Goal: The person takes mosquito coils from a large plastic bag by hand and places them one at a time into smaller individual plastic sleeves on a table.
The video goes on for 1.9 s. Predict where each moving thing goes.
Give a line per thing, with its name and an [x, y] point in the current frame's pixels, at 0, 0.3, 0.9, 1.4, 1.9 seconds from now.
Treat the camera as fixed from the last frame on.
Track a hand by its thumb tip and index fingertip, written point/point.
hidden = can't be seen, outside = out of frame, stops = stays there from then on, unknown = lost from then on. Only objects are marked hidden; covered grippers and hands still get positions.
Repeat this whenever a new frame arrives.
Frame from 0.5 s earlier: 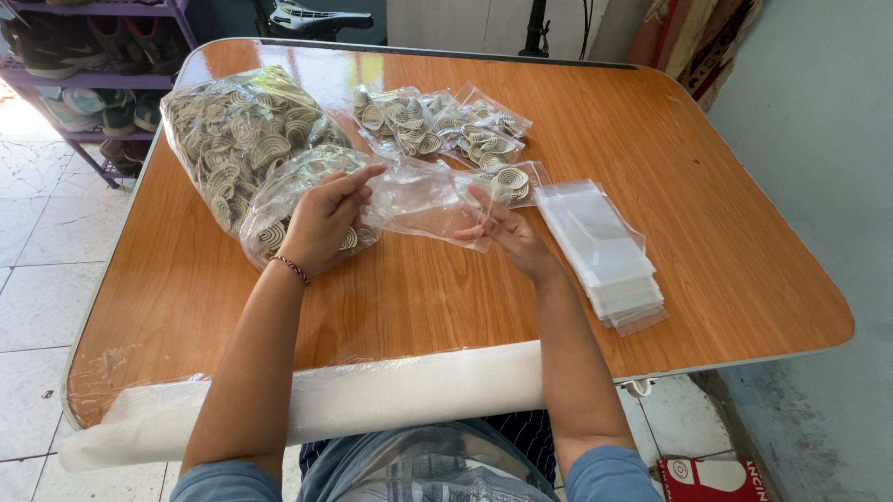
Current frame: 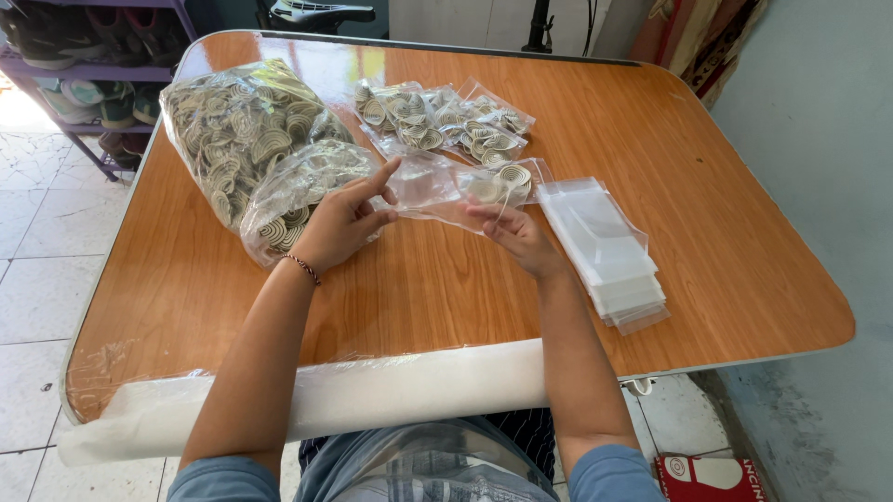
clear empty plastic sleeve: [438, 204] [438, 215] [435, 201] [439, 200] [442, 259]
left hand: [393, 216]/[396, 163] [380, 212]/[392, 164] [387, 207]/[383, 161] [439, 250]/[448, 191] [462, 291]/[456, 198]
right hand: [482, 225]/[467, 206] [490, 216]/[479, 225] [480, 216]/[464, 220] [452, 229]/[441, 219] [445, 267]/[466, 264]

